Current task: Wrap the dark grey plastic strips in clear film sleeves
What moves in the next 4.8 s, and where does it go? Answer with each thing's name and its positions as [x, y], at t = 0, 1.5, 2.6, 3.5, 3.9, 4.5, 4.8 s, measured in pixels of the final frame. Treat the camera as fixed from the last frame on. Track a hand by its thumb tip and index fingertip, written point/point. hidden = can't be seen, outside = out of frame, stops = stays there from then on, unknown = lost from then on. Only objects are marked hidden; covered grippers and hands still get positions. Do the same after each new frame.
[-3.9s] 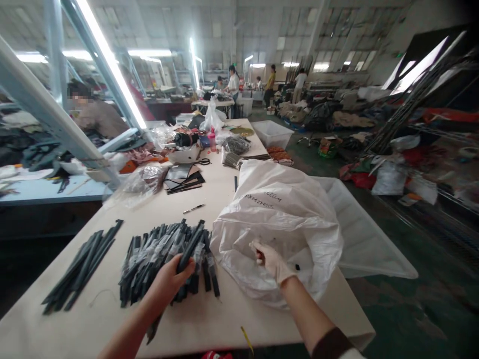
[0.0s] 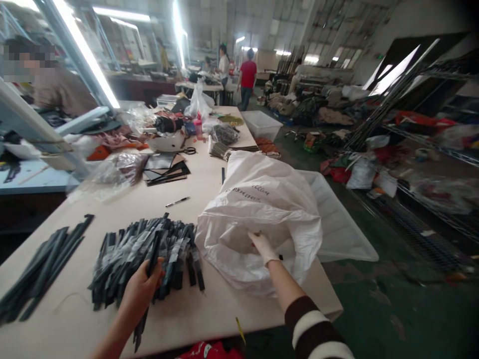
bunch of dark grey plastic strips: [148, 274] [67, 343] [101, 334] [89, 288] [140, 295] [135, 282] [107, 299]
dark grey plastic strip: hidden [100, 316] [143, 303] hidden hidden hidden hidden
clear film sleeve: hidden [138, 274] [156, 291] hidden hidden hidden hidden
clear film sleeve: hidden hidden hidden hidden [202, 268] [149, 298] [130, 292]
left hand: [166, 263]/[163, 263] [98, 326]/[96, 338] [129, 317]/[125, 330] [110, 270]/[111, 276] [155, 282]/[152, 296] [154, 274]/[153, 278] [126, 289]/[128, 293]
right hand: [252, 233]/[252, 237] [141, 260]/[144, 272] [164, 272]/[150, 270] [214, 262]/[215, 268] [195, 272]/[198, 277] [144, 300]/[148, 306] [113, 311]/[123, 317]

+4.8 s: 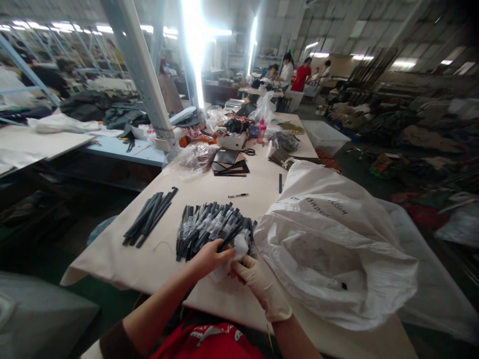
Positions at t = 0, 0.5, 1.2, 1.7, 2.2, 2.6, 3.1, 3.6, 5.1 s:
bunch of dark grey plastic strips: [218, 251] [196, 240] [205, 249] [236, 261] [219, 256] [221, 268] hidden hidden hidden
dark grey plastic strip: hidden hidden hidden [246, 257] [244, 252] [245, 257] [247, 240] hidden hidden
clear film sleeve: [235, 252] [211, 238] [243, 235] [261, 241] [258, 241] [251, 253] [248, 232] hidden hidden
dark grey plastic strip: hidden hidden hidden hidden hidden hidden [244, 266] [260, 256] [237, 207]
left hand: [232, 249]/[229, 253] [211, 234]/[208, 237] [220, 237]/[218, 252] [253, 252]/[248, 268] [238, 255]/[230, 258] [240, 265]/[234, 272] [254, 247]/[255, 249] [274, 249]/[266, 246] [252, 205]/[249, 209]
right hand: [230, 262]/[232, 269] [192, 269]/[192, 278] [250, 235]/[252, 244] [265, 240]/[266, 251] [247, 254]/[243, 258] [259, 242]/[244, 238] [314, 257]/[302, 254] [312, 243]/[310, 239] [231, 272]/[228, 274]

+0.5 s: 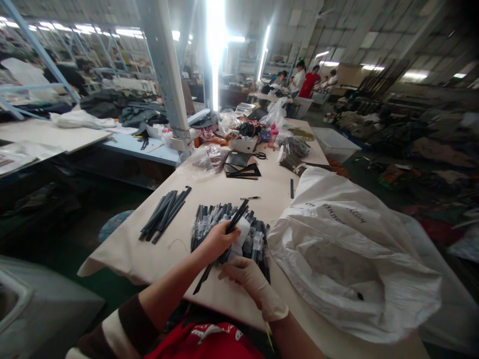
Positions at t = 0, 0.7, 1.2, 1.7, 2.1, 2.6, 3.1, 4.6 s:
bunch of dark grey plastic strips: [224, 237] [238, 246] [268, 260] [250, 255] [249, 266] hidden hidden hidden
dark grey plastic strip: hidden hidden [277, 256] [274, 252] [274, 257] [266, 242] hidden hidden
clear film sleeve: [239, 236] [270, 235] [290, 242] [290, 242] [281, 253] [267, 234] hidden hidden
dark grey plastic strip: hidden hidden hidden hidden hidden [263, 267] [281, 258] [266, 207]
left hand: [239, 232]/[235, 235] [253, 236]/[249, 250] [285, 252]/[279, 267] [269, 254]/[259, 257] [268, 265]/[262, 271] [274, 249]/[274, 251] [295, 252]/[285, 249] [281, 206]/[277, 210]
right hand: [222, 266]/[221, 274] [279, 235]/[279, 245] [296, 242]/[295, 252] [282, 254]/[275, 257] [290, 242]/[272, 238] [336, 262]/[321, 259] [329, 249]/[326, 244] [263, 270]/[258, 272]

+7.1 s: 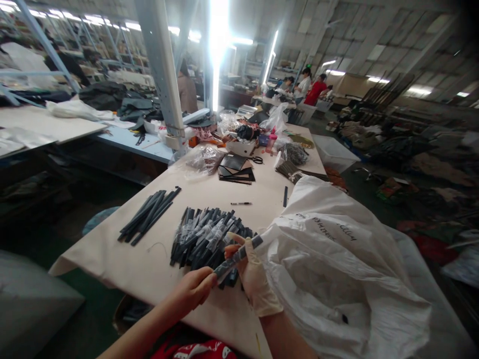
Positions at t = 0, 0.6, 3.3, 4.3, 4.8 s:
dark grey plastic strip: [222, 269] [188, 254] hidden hidden hidden
clear film sleeve: [236, 258] [202, 242] hidden hidden hidden
bunch of dark grey plastic strips: hidden hidden hidden [284, 260] [263, 259]
clear film sleeve: hidden hidden hidden [298, 281] [272, 292]
left hand: [219, 273]/[213, 288] [183, 264]/[176, 280] unknown
right hand: [241, 246]/[226, 243] [185, 247]/[176, 246] [317, 275]/[316, 277] [302, 287]/[296, 298] [274, 282]/[271, 295]

